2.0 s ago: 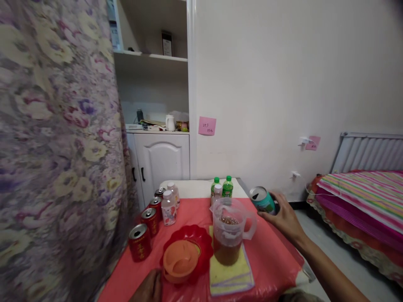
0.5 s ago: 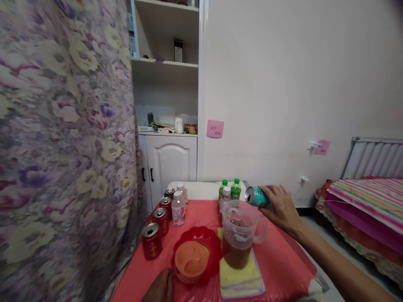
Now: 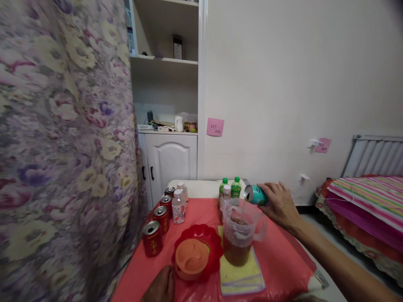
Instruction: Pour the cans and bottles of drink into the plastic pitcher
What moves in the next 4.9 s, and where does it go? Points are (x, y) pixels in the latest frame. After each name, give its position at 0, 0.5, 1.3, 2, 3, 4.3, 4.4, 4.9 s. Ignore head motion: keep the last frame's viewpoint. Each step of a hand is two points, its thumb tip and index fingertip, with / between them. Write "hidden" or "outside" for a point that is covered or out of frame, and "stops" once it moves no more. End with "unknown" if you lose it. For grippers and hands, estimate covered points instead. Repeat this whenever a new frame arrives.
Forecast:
right hand: (262, 203)/(257, 187) (263, 202)/(257, 186) (262, 200)/(257, 184) (262, 198)/(257, 183) (263, 195)/(255, 182) (262, 191)/(251, 181) (262, 191)/(250, 181) (263, 190)/(247, 182)

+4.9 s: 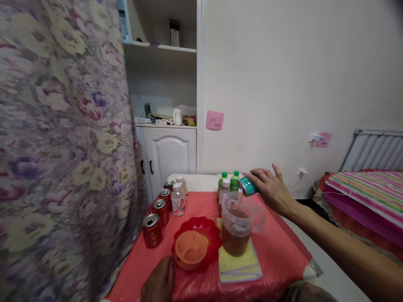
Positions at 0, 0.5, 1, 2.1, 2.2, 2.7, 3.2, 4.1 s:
teal drink can: (248, 185) (245, 187) (242, 192) (248, 196) (248, 197) (248, 199) (248, 198) (272, 217)
right hand: (262, 184)/(246, 175) (261, 184)/(241, 176) (253, 188)/(236, 183) (258, 191)/(242, 187) (258, 191)/(242, 187) (260, 193)/(242, 189) (260, 194)/(242, 189) (270, 232)/(266, 211)

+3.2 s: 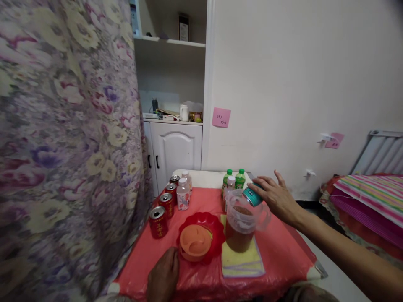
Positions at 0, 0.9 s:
teal drink can: (253, 195) (278, 216)
right hand: (266, 192)/(248, 186) (276, 229)/(272, 209)

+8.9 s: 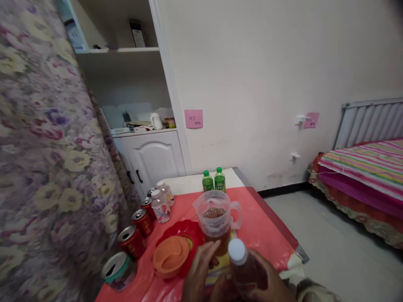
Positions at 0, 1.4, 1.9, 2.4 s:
white-capped bottle of brown drink: (244, 271) (224, 292) (221, 294) (220, 293)
right hand: (248, 297)/(237, 253) outside/(222, 276) unknown

